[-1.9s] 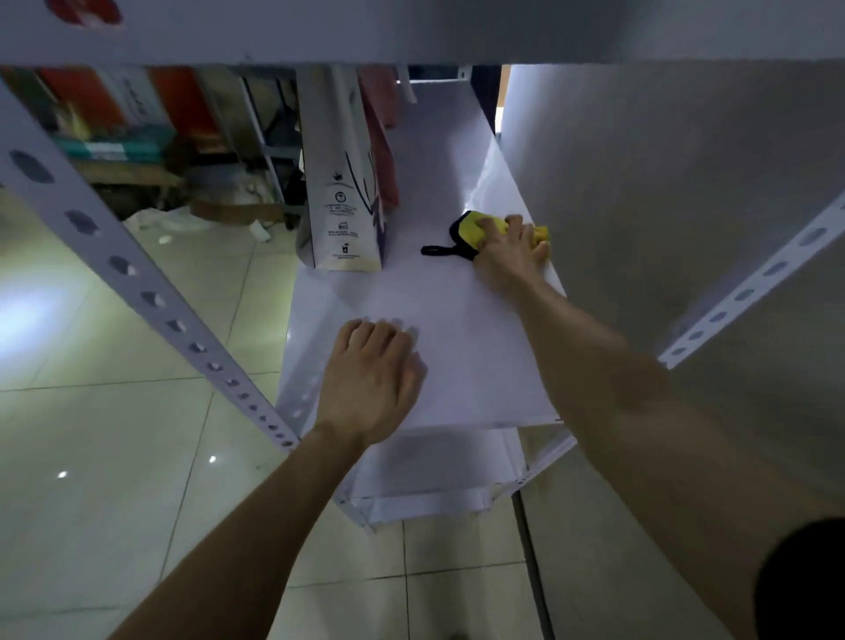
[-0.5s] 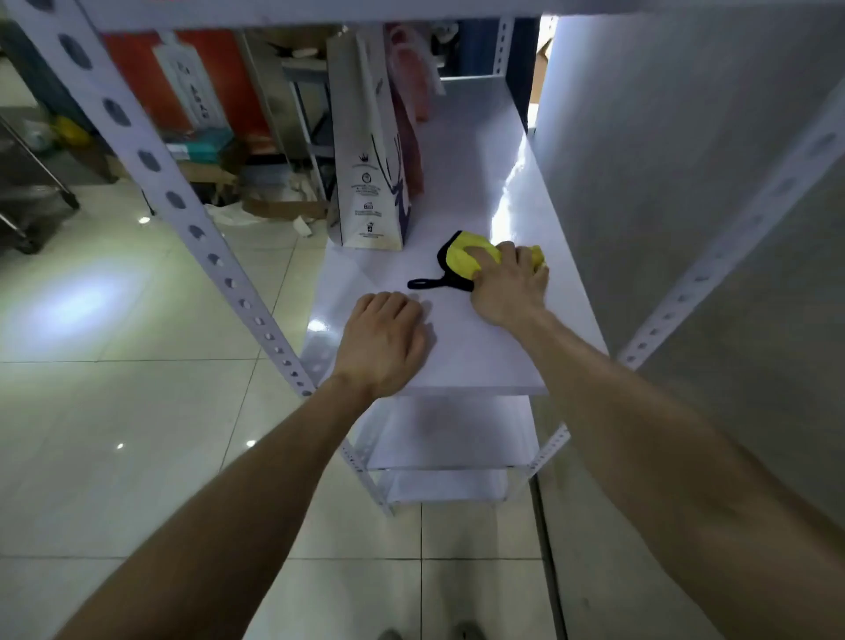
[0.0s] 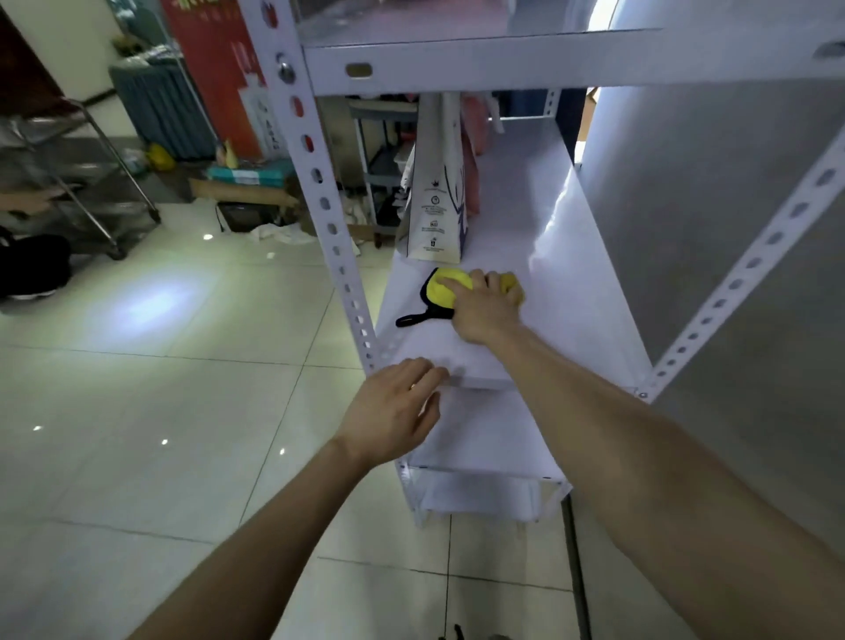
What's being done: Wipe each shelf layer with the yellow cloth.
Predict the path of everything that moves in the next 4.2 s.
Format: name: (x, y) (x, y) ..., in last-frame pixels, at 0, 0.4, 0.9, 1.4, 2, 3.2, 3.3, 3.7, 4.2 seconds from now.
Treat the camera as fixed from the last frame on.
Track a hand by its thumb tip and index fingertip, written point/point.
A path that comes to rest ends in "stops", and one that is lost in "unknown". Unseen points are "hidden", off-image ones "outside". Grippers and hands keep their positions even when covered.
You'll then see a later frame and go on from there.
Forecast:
yellow cloth with black trim: (459, 290) (412, 329) (414, 334) (545, 340) (426, 314) (495, 316) (485, 290) outside outside
left hand: (433, 391)/(440, 376) (365, 320)/(341, 299) (374, 290)/(355, 292) (376, 279)/(351, 280) (367, 293)/(347, 295) (311, 207)/(311, 200) (284, 157)/(292, 154) outside outside
right hand: (467, 309)/(445, 275) (416, 359)/(388, 325) (414, 358)/(389, 331) (553, 358)/(535, 329) (444, 336)/(417, 306) (522, 336)/(497, 297) (521, 318)/(488, 271) outside outside

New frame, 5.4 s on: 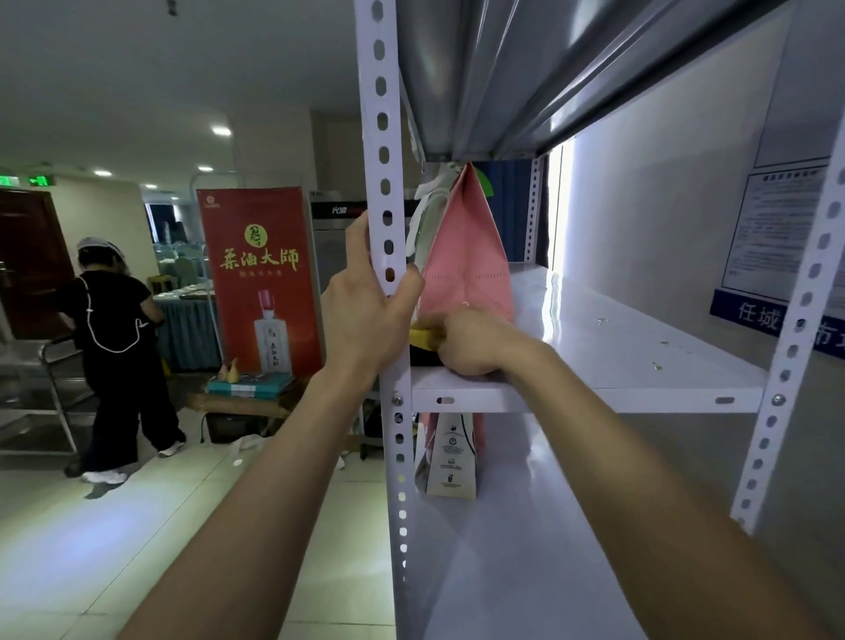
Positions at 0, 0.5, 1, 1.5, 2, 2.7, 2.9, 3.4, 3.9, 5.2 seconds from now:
yellow cloth with black trim: (425, 343) (441, 343) (450, 356) (603, 347) (570, 304) (597, 353) (594, 320) (586, 323) (520, 334) (488, 336)
left hand: (405, 267)/(376, 222) (404, 266)/(375, 222) (406, 269)/(369, 215) (550, 323)/(524, 336) (538, 339)/(527, 349) (539, 345)/(529, 350) (537, 344)/(528, 352) (536, 347)/(528, 355) (471, 313)/(483, 299) (408, 291)/(368, 239)
right hand: (440, 342)/(409, 322) (463, 344)/(426, 331) (488, 354)/(449, 331) (667, 346)/(611, 328) (590, 297)/(581, 302) (667, 342)/(625, 337) (629, 305)/(611, 300) (644, 326)/(614, 318) (567, 331)/(539, 322) (524, 343)/(503, 339)

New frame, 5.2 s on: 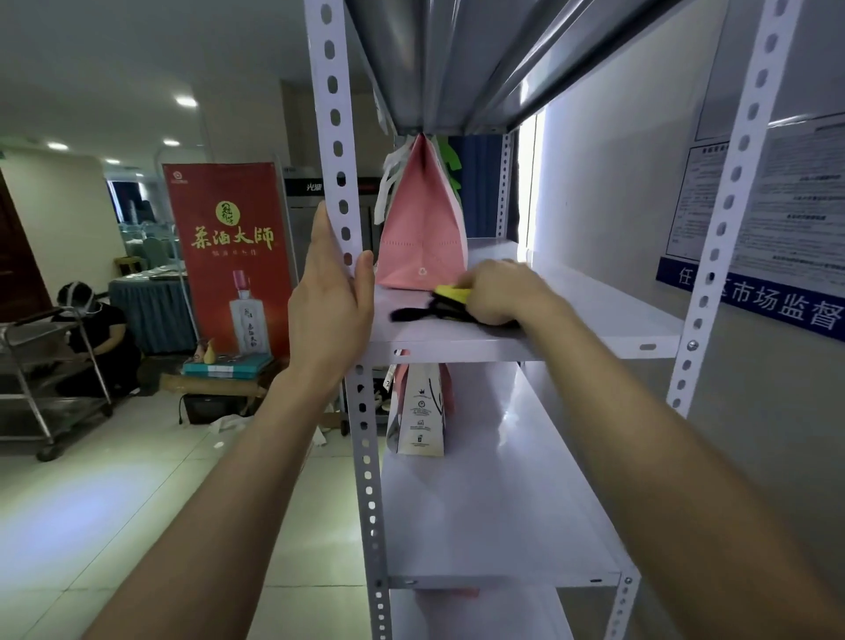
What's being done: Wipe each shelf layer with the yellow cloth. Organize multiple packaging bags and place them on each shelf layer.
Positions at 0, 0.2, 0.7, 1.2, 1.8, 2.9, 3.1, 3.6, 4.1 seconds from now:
yellow cloth with black trim: (454, 303) (392, 309) (508, 395) (483, 520) (480, 525) (428, 476) stops
left hand: (365, 249)/(325, 199) (366, 246)/(326, 196) (371, 321)/(322, 287) (394, 513)/(361, 483) (389, 529)/(369, 531) outside/(129, 631) (137, 605)/(152, 579) (193, 473)/(203, 462) (285, 403)/(299, 398)
right hand: (479, 302)/(461, 300) (419, 313)/(385, 301) (550, 442)/(517, 384) (488, 544)/(480, 509) (493, 527)/(497, 516) outside/(224, 610) (209, 605)/(236, 562) (238, 478)/(259, 460) (304, 422)/(329, 413)

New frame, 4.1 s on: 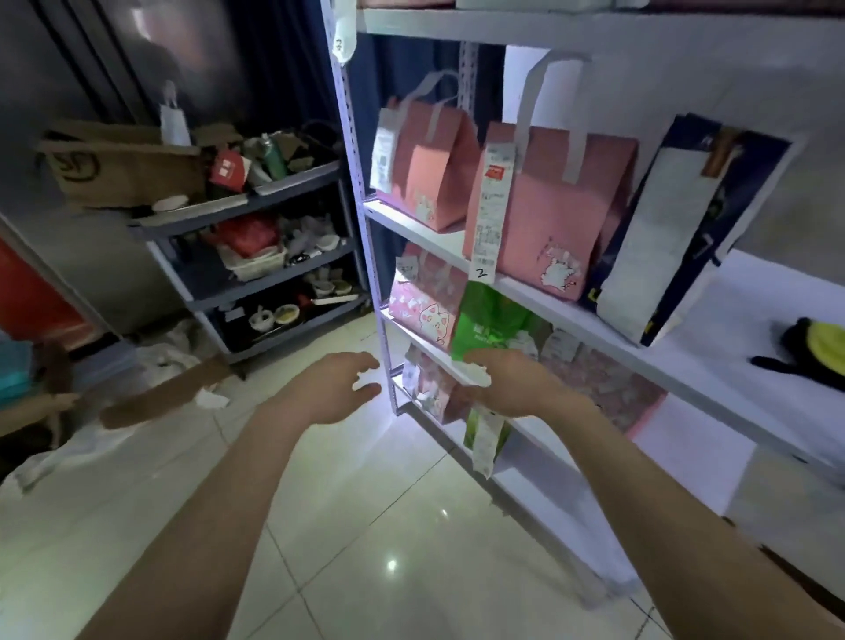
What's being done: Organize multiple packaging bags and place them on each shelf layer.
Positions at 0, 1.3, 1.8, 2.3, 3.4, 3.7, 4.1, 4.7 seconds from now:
plain pink bag with receipt number 2: (554, 211) (549, 220) (502, 200) stops
navy and white paper bag: (687, 227) (687, 227) (687, 227) (679, 239) (612, 225) stops
left hand: (378, 384)/(376, 363) (476, 216)/(483, 217) (452, 199)/(450, 176) (599, 266)/(619, 237) (503, 192)/(517, 186) (454, 31)/(461, 26) outside outside
right hand: (461, 388)/(465, 355) (570, 274)/(599, 276) (530, 262)/(550, 256) (640, 301)/(713, 297) (540, 216)/(570, 207) outside outside outside

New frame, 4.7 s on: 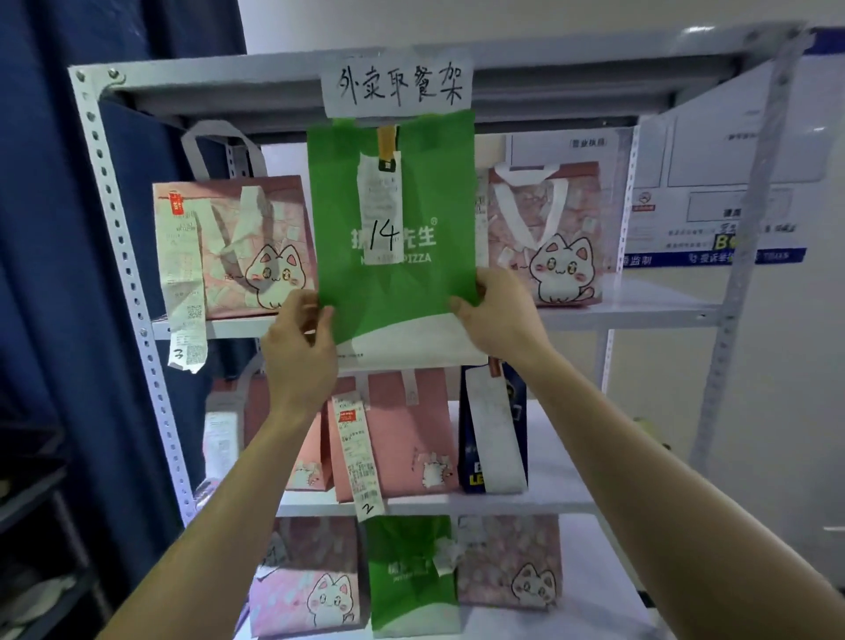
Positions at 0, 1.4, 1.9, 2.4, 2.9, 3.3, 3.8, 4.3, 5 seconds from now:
green bag with receipt number 14: (395, 244) (595, 424) stops
pink cat bag with receipt number 1: (541, 238) (541, 238) (541, 238) (541, 238) (541, 238) (526, 236) (417, 238) (405, 241) (405, 241)
left hand: (327, 307)/(329, 301) (555, 467)/(557, 456) (551, 479)/(542, 464) (550, 527)/(541, 516) (491, 379)/(488, 373) (498, 291)/(472, 240) (396, 309)/(372, 261) (283, 276)/(262, 248) (193, 306)/(155, 255)
right hand: (455, 297)/(456, 291) (631, 477)/(629, 456) (635, 481)/(639, 456) (628, 537)/(616, 519) (556, 350)/(562, 354) (555, 287)/(596, 254) (448, 299)/(477, 271) (347, 254)/(358, 241) (258, 300)/(300, 271)

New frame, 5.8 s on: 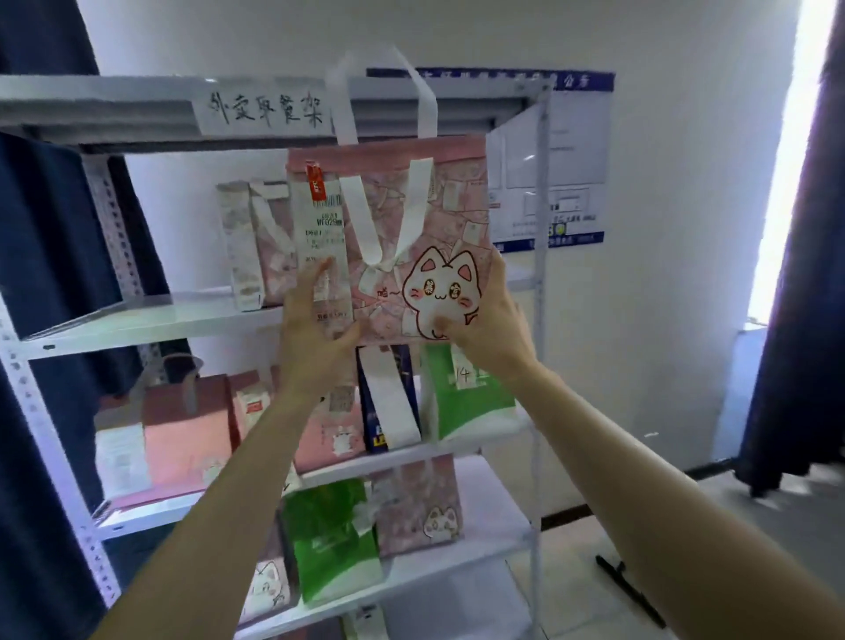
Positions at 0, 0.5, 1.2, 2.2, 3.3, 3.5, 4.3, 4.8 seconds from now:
pink cat bag with receipt number 1: (257, 245) (257, 245) (257, 245) (280, 241) (105, 258) (111, 276) stops
pink cat bag with receipt number 3: (392, 241) (451, 216) (418, 233) (486, 239) stops
left hand: (371, 317)/(337, 260) (452, 267)/(425, 223) (448, 274)/(426, 239) (268, 281)/(206, 251) (88, 313)/(15, 280) (71, 323)/(42, 307) (257, 459)/(253, 451) (237, 450)/(235, 440)
right hand: (436, 320)/(482, 247) (504, 267)/(530, 215) (496, 274)/(511, 244) (304, 281)/(339, 262) (142, 312)/(185, 282) (163, 313)/(195, 286) (333, 446)/(357, 427) (339, 448)/(374, 385)

